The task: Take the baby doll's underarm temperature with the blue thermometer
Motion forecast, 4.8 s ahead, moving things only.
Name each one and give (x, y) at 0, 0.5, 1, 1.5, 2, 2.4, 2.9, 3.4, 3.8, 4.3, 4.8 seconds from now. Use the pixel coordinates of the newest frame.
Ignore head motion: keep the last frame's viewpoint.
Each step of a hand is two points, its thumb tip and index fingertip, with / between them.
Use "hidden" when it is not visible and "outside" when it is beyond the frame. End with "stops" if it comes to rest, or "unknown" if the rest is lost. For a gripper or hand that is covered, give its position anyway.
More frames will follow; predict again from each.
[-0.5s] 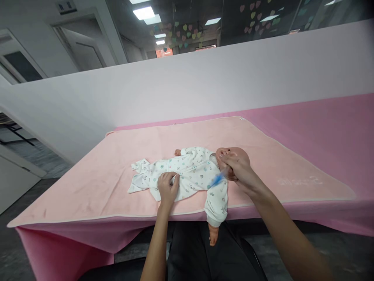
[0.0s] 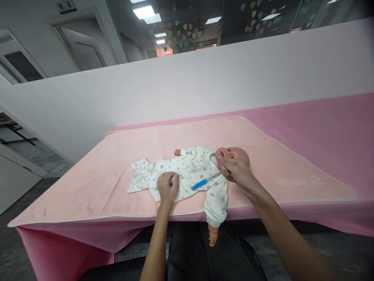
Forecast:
blue-capped thermometer: (209, 180) (243, 187) stops
left hand: (177, 176)/(178, 178) (199, 171)/(203, 166) (205, 168)/(208, 164) (204, 167)/(205, 165) (205, 168)/(208, 166) (206, 168)/(209, 166) (207, 169)/(210, 167) (205, 168)/(207, 167) (203, 167)/(205, 165) (204, 169)/(207, 168) (195, 173)/(196, 168)
right hand: (219, 156)/(229, 173) (256, 175)/(263, 190) (214, 168)/(210, 160) (210, 166)/(207, 164) (211, 167)/(208, 167) (212, 167)/(210, 166) (212, 167)/(210, 166) (210, 168)/(208, 167) (209, 168)/(207, 168) (209, 168)/(208, 168) (213, 169)/(212, 166)

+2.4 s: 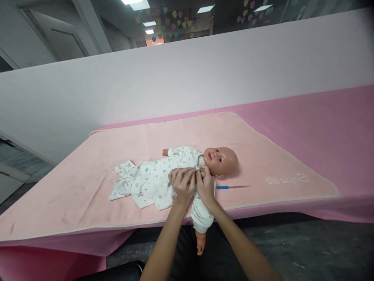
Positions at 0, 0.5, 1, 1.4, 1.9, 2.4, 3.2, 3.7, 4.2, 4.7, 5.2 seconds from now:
left hand: (192, 173)/(196, 170) (193, 173)/(196, 171) (190, 172)/(193, 171) (189, 171)/(191, 169) (190, 173)/(193, 172) (180, 177)/(181, 173) (176, 179)/(178, 177) stops
right hand: (198, 170)/(197, 169) (199, 171)/(197, 169) (196, 172)/(195, 170) (195, 172)/(194, 171) (196, 172)/(195, 171) (200, 173)/(199, 169) (181, 179)/(179, 176) stops

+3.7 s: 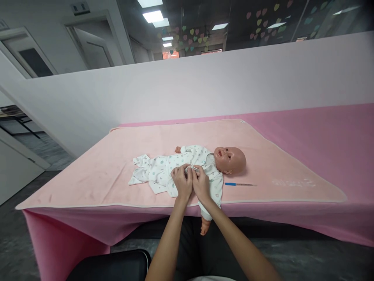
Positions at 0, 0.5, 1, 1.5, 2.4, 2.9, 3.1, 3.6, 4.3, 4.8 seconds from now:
left hand: (190, 169)/(191, 167) (188, 170)/(190, 169) (187, 169)/(190, 168) (188, 170)/(190, 169) (180, 182)/(182, 181) stops
right hand: (193, 169)/(192, 168) (192, 170)/(189, 168) (192, 170)/(189, 168) (194, 170)/(192, 168) (184, 180)/(179, 175) (184, 178)/(182, 177) (186, 177)/(186, 174) stops

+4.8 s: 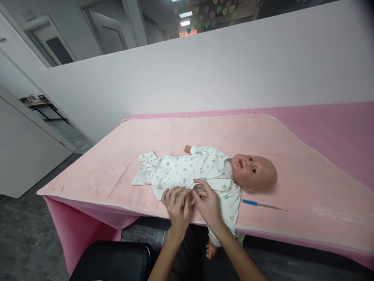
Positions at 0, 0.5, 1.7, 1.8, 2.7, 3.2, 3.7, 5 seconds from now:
blue-capped thermometer: (264, 205) (264, 205) (264, 205) (264, 205) (264, 205) (276, 209) hidden hidden
left hand: (186, 195)/(190, 191) (187, 195)/(191, 191) (188, 196)/(191, 191) (189, 196)/(193, 192) (201, 178)/(204, 172) (191, 135)/(193, 134) (197, 140)/(202, 139) (173, 184)/(174, 186)
right hand: (193, 191)/(193, 182) (194, 190)/(194, 180) (193, 192)/(192, 183) (193, 193)/(192, 183) (280, 214)/(274, 203) (307, 224)/(302, 220) (228, 156)/(224, 159) (234, 180)/(227, 179)

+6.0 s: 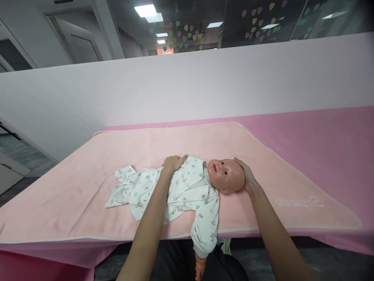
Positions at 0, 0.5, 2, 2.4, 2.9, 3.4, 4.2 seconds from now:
right hand: (232, 159)/(223, 163) (248, 157)/(241, 152) (237, 160)/(226, 161) (259, 158)/(248, 155) (233, 160)/(223, 162) (235, 158)/(228, 160) (237, 157)/(227, 159)

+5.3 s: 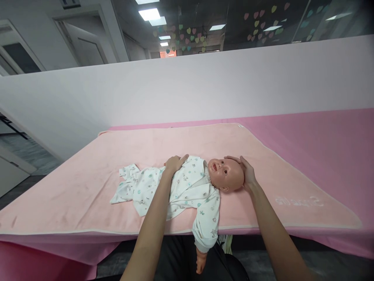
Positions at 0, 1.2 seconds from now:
left hand: (188, 156)/(183, 165) (208, 180)/(205, 172)

